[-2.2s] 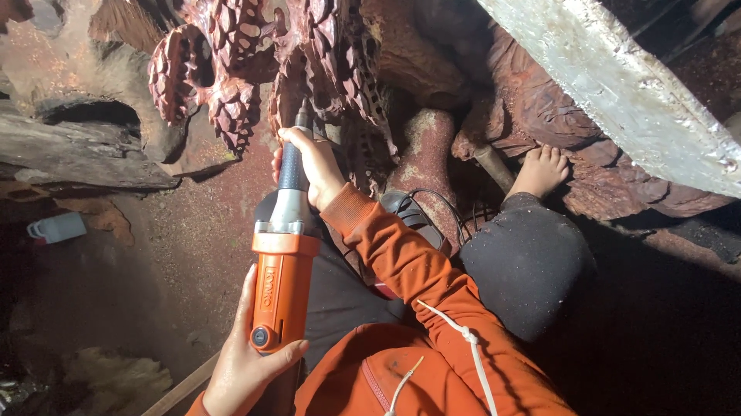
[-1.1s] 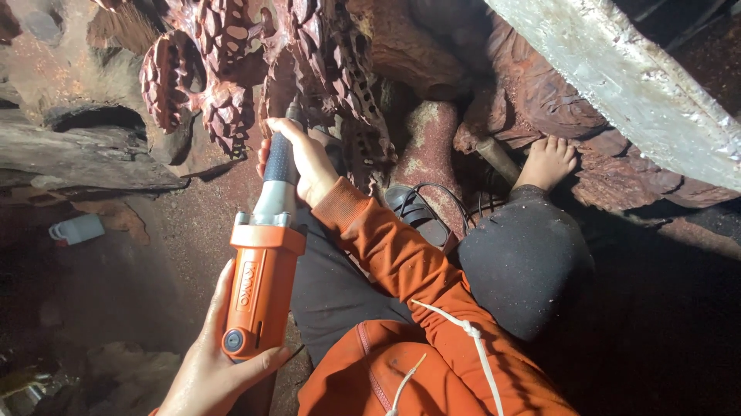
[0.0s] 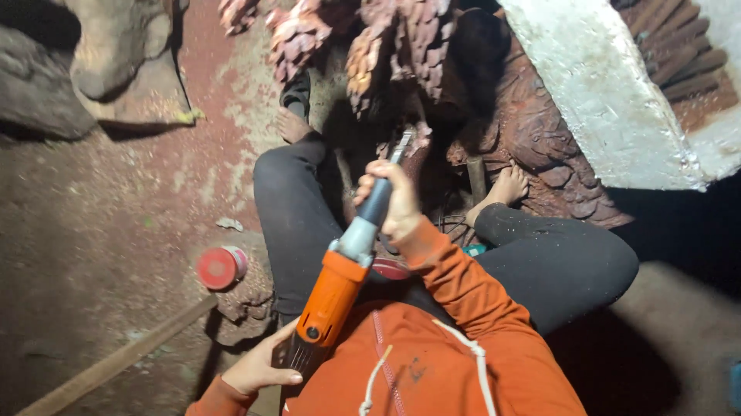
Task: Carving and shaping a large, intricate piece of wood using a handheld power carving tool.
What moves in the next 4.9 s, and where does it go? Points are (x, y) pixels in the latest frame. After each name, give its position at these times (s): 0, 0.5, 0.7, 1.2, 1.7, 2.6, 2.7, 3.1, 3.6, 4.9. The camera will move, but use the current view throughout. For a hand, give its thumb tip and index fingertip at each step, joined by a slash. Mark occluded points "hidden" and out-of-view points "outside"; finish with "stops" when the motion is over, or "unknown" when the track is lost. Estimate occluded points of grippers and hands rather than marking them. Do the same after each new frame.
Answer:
orange electric die grinder: (344, 269) (369, 283) (366, 279) (356, 272) (336, 255) (353, 224) (352, 223) (350, 220) (354, 225) (356, 225)
left hand: (299, 381)/(313, 318) (297, 378)/(310, 321) (293, 380)/(306, 319) (286, 375)/(299, 313) (311, 338)/(307, 270) (328, 296)/(323, 237) (323, 293)/(321, 234) (314, 290)/(315, 232) (322, 293)/(319, 237) (327, 294)/(325, 240)
right hand: (380, 170)/(377, 168) (430, 202)/(425, 203) (422, 203)/(419, 204) (406, 193)/(402, 192) (369, 173)/(373, 174) (384, 154)/(381, 164) stops

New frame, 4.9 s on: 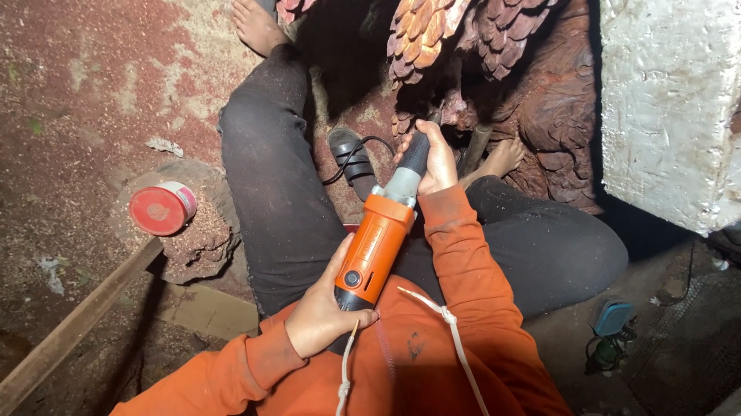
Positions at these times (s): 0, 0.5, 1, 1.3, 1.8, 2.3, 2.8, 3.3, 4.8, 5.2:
orange electric die grinder: (387, 215) (384, 207) (389, 198) (385, 204) (380, 196) (369, 171) (371, 171) (364, 206) (376, 203) (378, 206)
left hand: (371, 317)/(351, 233) (366, 313)/(346, 221) (377, 311)/(347, 213) (374, 318)/(345, 225) (373, 312)/(350, 212) (367, 306)/(362, 187) (366, 301)/(361, 178) (338, 333)/(330, 219) (368, 341)/(354, 224) (370, 348)/(346, 228)
right hand: (423, 123)/(417, 128) (422, 118)/(416, 125) (422, 114)/(413, 124) (419, 117)/(412, 121) (411, 119)/(410, 118) (399, 107)/(395, 109) (400, 108)/(396, 112) (408, 126)/(404, 125) (412, 120)/(405, 120) (412, 121)/(404, 122)

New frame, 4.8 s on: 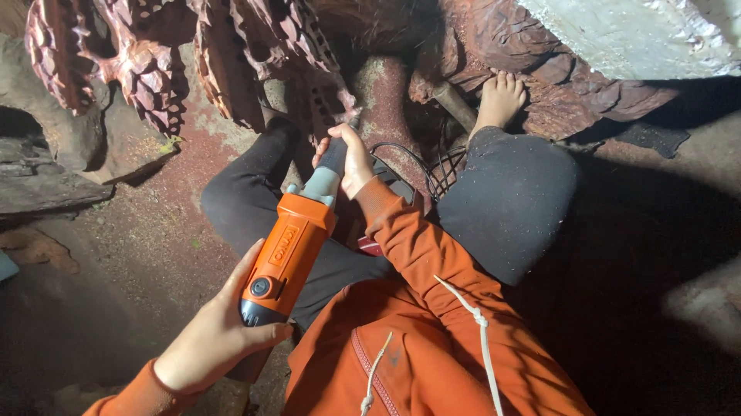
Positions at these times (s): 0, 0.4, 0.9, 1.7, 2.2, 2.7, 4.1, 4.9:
orange electric die grinder: (303, 218) (302, 220) (303, 201) (307, 205) (318, 218) (336, 234) (341, 234) (305, 213)
left hand: (283, 337)/(264, 245) (290, 343)/(260, 251) (285, 324)/(264, 229) (300, 327)/(269, 236) (308, 329)/(285, 244) (337, 324)/(308, 259) (352, 317)/(318, 256) (282, 318)/(266, 238)
right hand: (336, 130)/(333, 133) (331, 133)/(326, 137) (336, 118)/(331, 123) (334, 118)/(329, 121) (343, 130)/(342, 134) (348, 141)/(353, 128) (345, 134)/(350, 134) (335, 115)/(338, 114)

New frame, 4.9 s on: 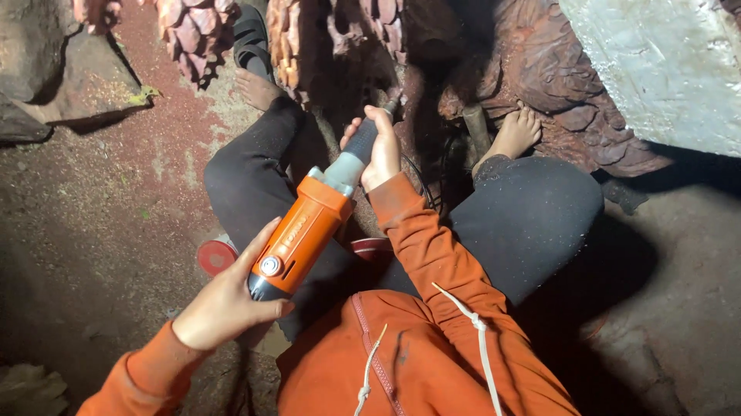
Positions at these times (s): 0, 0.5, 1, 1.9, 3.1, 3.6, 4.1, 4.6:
orange electric die grinder: (321, 203) (322, 208) (324, 215) (336, 211) (349, 259) (341, 256) (336, 243) (322, 233)
left hand: (282, 311)/(276, 222) (288, 317)/(277, 229) (304, 319)/(285, 238) (324, 312)/(301, 236) (332, 350)/(315, 281) (332, 346)/(309, 279) (333, 349)/(300, 272) (312, 351)/(277, 260)
right hand: (370, 110)/(370, 110) (368, 114)/(365, 117) (360, 119)/(359, 121) (366, 112)/(364, 113) (375, 165)/(378, 162) (361, 159)/(366, 152) (350, 154)/(352, 153) (347, 145)/(346, 145)

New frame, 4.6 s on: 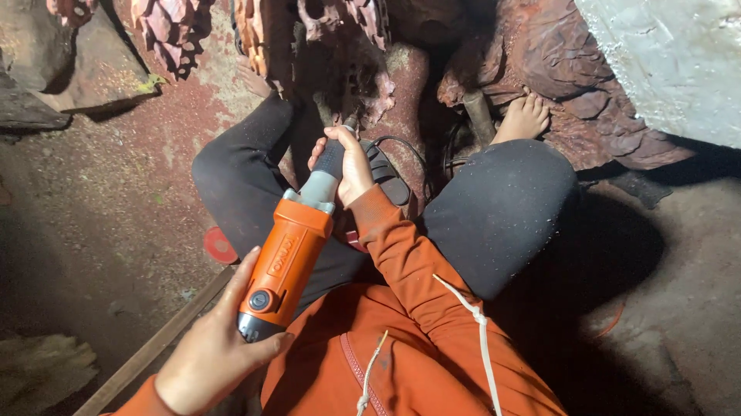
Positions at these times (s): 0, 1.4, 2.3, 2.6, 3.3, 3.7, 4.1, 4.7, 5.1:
orange electric die grinder: (301, 224) (280, 207) (302, 224) (301, 225) (306, 225) stops
left hand: (283, 345)/(252, 251) (235, 340)/(231, 223) (281, 328)/(263, 246) (281, 327)/(263, 246) (289, 326)/(267, 247) (292, 324)/(269, 245) (294, 325)/(272, 246) (298, 321)/(274, 244) (303, 322)/(277, 245)

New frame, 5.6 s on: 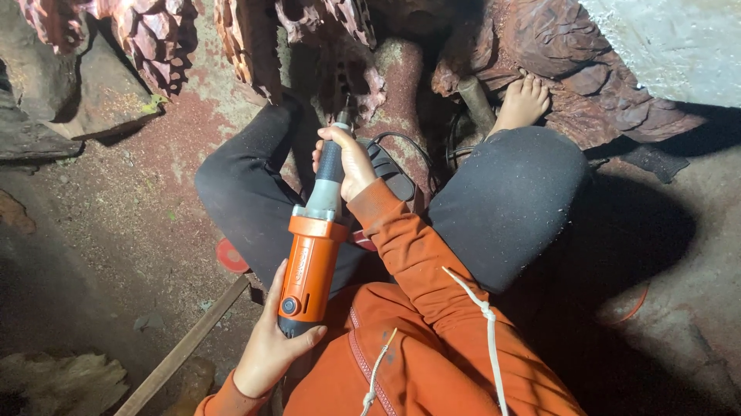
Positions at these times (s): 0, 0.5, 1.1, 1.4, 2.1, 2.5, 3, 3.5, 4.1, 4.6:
orange electric die grinder: (317, 233) (318, 230) (327, 231) (334, 231) (338, 228) stops
left hand: (320, 335)/(285, 264) (322, 331)/(286, 260) (332, 330)/(298, 260) (338, 327)/(304, 258) (342, 321)/(307, 253) (340, 324)/(307, 255) (346, 324)/(311, 257) stops
right hand: (325, 132)/(326, 132) (330, 128)/(331, 128) (336, 132)/(337, 130) (342, 132)/(343, 130) (348, 127)/(348, 122) (354, 130)/(358, 128) (349, 132)/(351, 129) stops

